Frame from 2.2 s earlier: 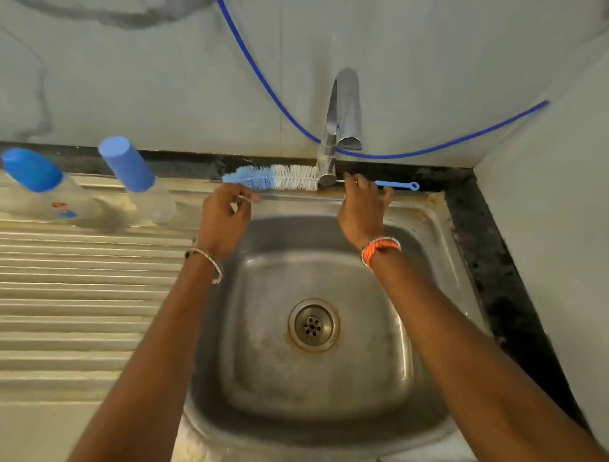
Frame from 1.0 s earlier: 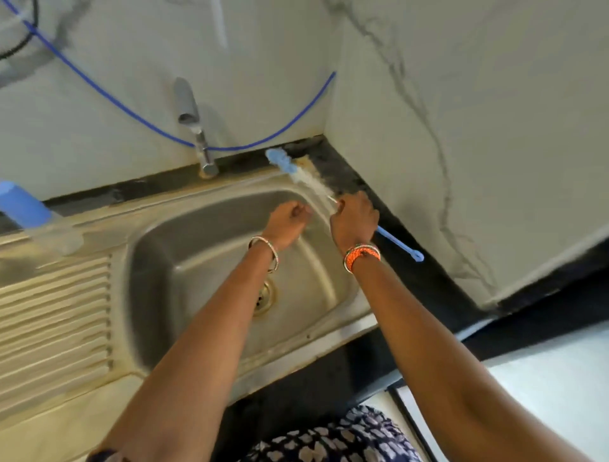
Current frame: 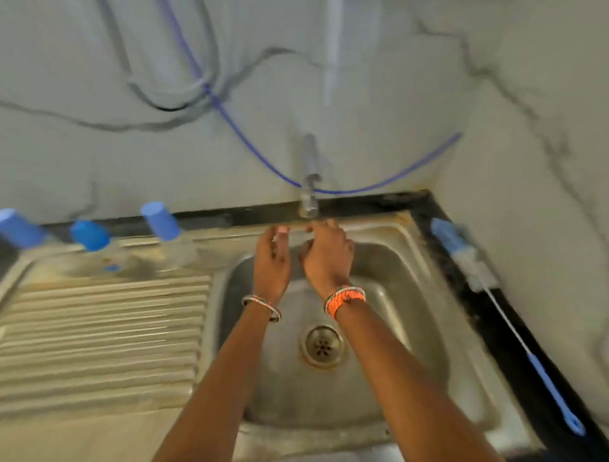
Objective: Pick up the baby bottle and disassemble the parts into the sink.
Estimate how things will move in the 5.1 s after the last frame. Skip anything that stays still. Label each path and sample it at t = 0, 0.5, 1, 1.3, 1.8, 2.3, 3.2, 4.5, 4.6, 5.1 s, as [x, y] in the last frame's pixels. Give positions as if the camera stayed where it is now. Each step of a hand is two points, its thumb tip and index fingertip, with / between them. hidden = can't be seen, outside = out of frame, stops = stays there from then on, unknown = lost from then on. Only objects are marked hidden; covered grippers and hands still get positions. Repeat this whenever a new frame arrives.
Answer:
clear baby bottle body: [179, 250] [174, 252] [168, 254] [196, 314] [259, 333] [290, 339] [309, 307] [288, 289] [290, 293] [284, 293]
light blue bottle cap: [159, 219] [154, 212] [175, 228] [212, 275] [294, 290] [344, 376] [350, 395] stops
blue bottle screw ring: [168, 233] [170, 238] [172, 243] [206, 291] [266, 293] [301, 318] hidden hidden hidden hidden
clear bottle nipple: hidden hidden hidden hidden hidden [309, 307] [330, 281] [315, 244] [313, 245] [321, 251]
left hand: [284, 226]/[290, 231] [143, 259]/[126, 240] [180, 262]/[154, 232] [209, 310]/[205, 292] [280, 316]/[260, 300] [317, 334]/[294, 317] [324, 317]/[296, 291] [298, 303]/[273, 285] [300, 307]/[276, 289] [275, 299]/[270, 287]
right hand: [310, 243]/[307, 231] [143, 222]/[160, 193] [150, 218]/[182, 219] [198, 277]/[204, 255] [287, 287]/[289, 267] [351, 372]/[336, 364] [298, 275]/[299, 298] [286, 247]/[299, 252] [285, 250]/[299, 253] [293, 249]/[298, 266]

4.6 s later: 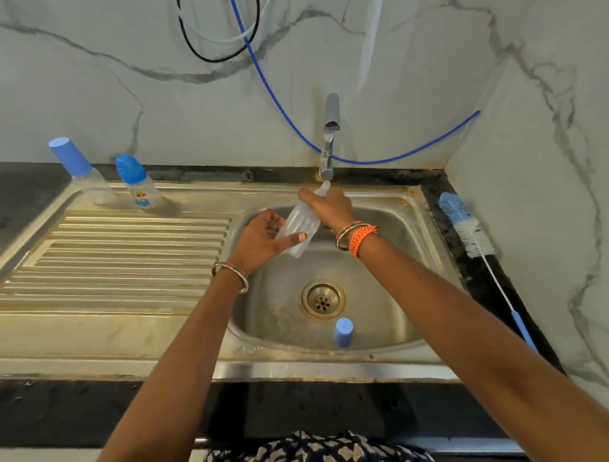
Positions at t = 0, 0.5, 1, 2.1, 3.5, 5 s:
clear baby bottle body: [299, 228] [295, 225] [279, 234] [289, 321] stops
blue bottle screw ring: hidden hidden [319, 220] [308, 308] [279, 187] [285, 183]
clear bottle nipple: [324, 189] [331, 194] [336, 212] hidden [301, 182] [300, 183]
left hand: [307, 235]/[287, 226] [285, 229]/[282, 223] [260, 231]/[280, 247] [237, 258]/[246, 256] [280, 195]/[280, 178] [282, 181]/[288, 164]
right hand: [299, 191]/[311, 199] [306, 189]/[308, 207] [315, 227]/[304, 210] [305, 317]/[286, 303] [293, 185]/[292, 176] [305, 185]/[296, 175]

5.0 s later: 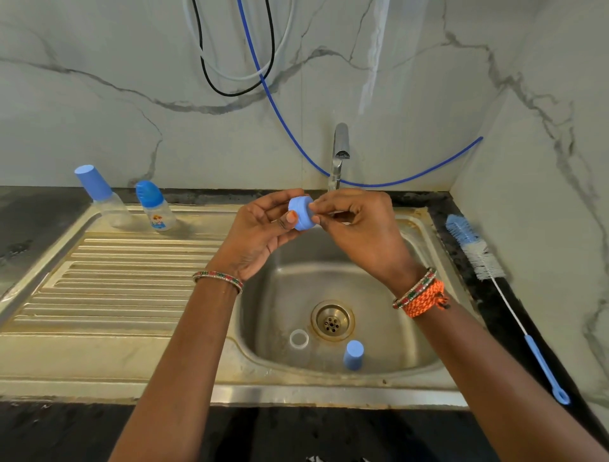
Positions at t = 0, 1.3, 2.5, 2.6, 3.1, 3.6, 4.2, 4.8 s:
clear baby bottle body: [299, 343] [299, 343] [299, 343] [299, 343] [299, 343] [299, 343] [299, 343] [295, 284]
blue bottle screw ring: [302, 212] [297, 219] [299, 263] [300, 270] [311, 285] stops
clear bottle nipple: [315, 211] [313, 214] [290, 264] [289, 272] [284, 281] [288, 292] hidden hidden
left hand: [300, 211]/[303, 193] [296, 223]/[295, 202] [290, 263]/[294, 256] [286, 270]/[288, 264] [278, 283]/[280, 277] [285, 287]/[286, 284] [264, 270]/[267, 263] [264, 288]/[266, 282]
right hand: [319, 213]/[311, 204] [311, 215]/[316, 205] [302, 257]/[305, 253] [301, 263]/[304, 261] [312, 287]/[307, 278] [299, 287]/[290, 285] [291, 294]/[285, 289] [300, 291]/[291, 268]

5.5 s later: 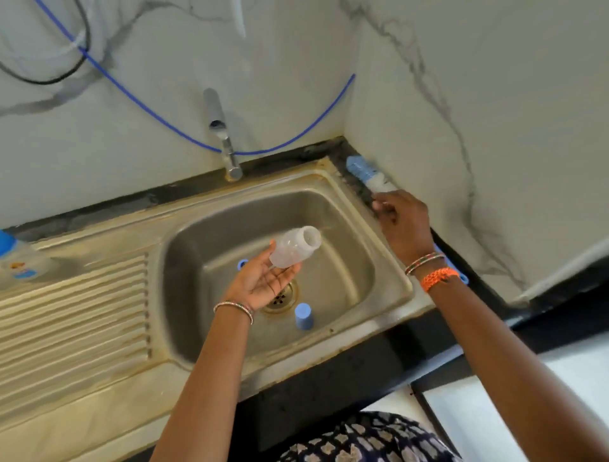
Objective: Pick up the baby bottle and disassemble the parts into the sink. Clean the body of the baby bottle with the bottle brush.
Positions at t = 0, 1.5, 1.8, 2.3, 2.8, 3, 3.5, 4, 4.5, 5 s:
blue and white bottle brush: [384, 188] [274, 195] [268, 206] [243, 197] [224, 220] [206, 228] [222, 216] [218, 230] [206, 261] [194, 252]
clear baby bottle body: [294, 247] [161, 232] [145, 236] [153, 202] [141, 212] [117, 219] [144, 227] [135, 240] [120, 247] [111, 263]
left hand: [278, 243]/[291, 251] [138, 232]/[149, 227] [121, 225]/[140, 233] [132, 185]/[137, 185] [133, 199]/[147, 197] [110, 205]/[138, 205] [140, 214]/[164, 218] [122, 224]/[141, 228] [105, 228]/[133, 226] [99, 238]/[126, 239]
right hand: [378, 206]/[374, 200] [331, 204]/[327, 200] [324, 208]/[319, 206] [311, 190]/[302, 191] [281, 246]/[277, 248] [271, 245]/[263, 237] [309, 208]/[309, 208] [297, 247]/[297, 237] [300, 269]/[309, 284] [291, 251]/[290, 265]

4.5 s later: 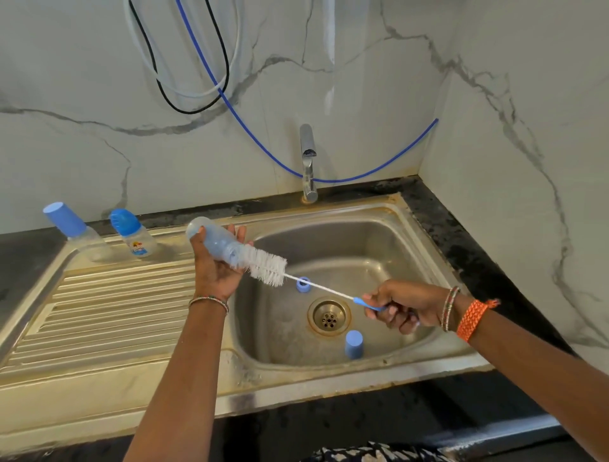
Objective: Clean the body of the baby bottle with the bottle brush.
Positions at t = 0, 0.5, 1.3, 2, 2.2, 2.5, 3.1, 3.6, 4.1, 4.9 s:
blue and white bottle brush: [272, 270] [267, 262] [277, 272] [275, 277] [274, 272] [278, 275] [279, 238] [298, 238] [294, 224] [307, 244]
clear baby bottle body: [216, 241] [206, 253] [225, 243] [221, 270] [228, 264] [234, 264] [218, 226] [241, 237] [244, 222] [251, 228]
left hand: [213, 223]/[226, 227] [203, 231]/[220, 237] [219, 226]/[237, 233] [221, 248]/[232, 257] [224, 247]/[242, 254] [229, 245]/[249, 258] [198, 212]/[211, 212] [221, 220]/[240, 222] [231, 201]/[243, 206] [235, 207]/[247, 212]
right hand: [362, 291]/[370, 307] [356, 273]/[353, 285] [367, 297]/[356, 311] [348, 291]/[350, 282] [349, 273]/[352, 283] [349, 280]/[362, 289] [368, 261]/[378, 287] [391, 244]/[392, 254] [403, 239]/[396, 238] [390, 260]/[393, 282]

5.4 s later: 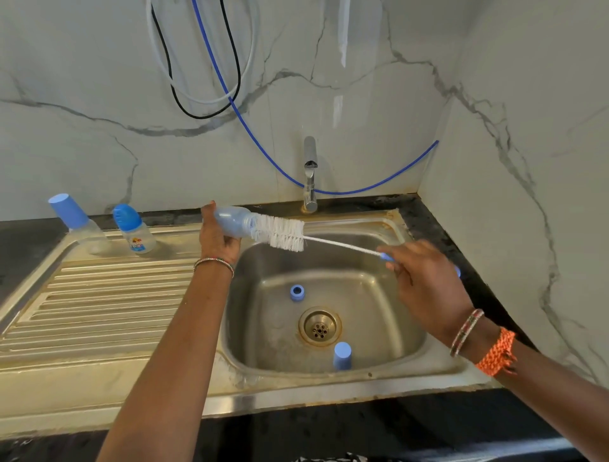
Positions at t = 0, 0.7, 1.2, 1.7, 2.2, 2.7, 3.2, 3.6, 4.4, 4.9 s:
blue and white bottle brush: [290, 234] [302, 227] [301, 237] [301, 244] [303, 255] [303, 241] [286, 249] [295, 251] [336, 267] [304, 210]
clear baby bottle body: [234, 222] [244, 230] [242, 234] [246, 239] [247, 240] [246, 242] [237, 244] [238, 234] [237, 238] [272, 224]
left hand: [215, 202]/[229, 206] [231, 214]/[239, 221] [225, 218]/[235, 223] [240, 218]/[247, 229] [237, 223]/[246, 224] [246, 224]/[251, 228] [228, 221]/[241, 229] [228, 208]/[234, 219] [220, 214]/[224, 225] [271, 214]/[264, 217]
right hand: [393, 268]/[381, 256] [407, 235]/[398, 226] [396, 238]/[391, 242] [386, 249]/[388, 253] [380, 262]/[388, 286] [390, 241]/[392, 256] [392, 249]/[376, 242] [381, 273]/[373, 286] [419, 300]/[424, 318] [360, 254]/[342, 238]

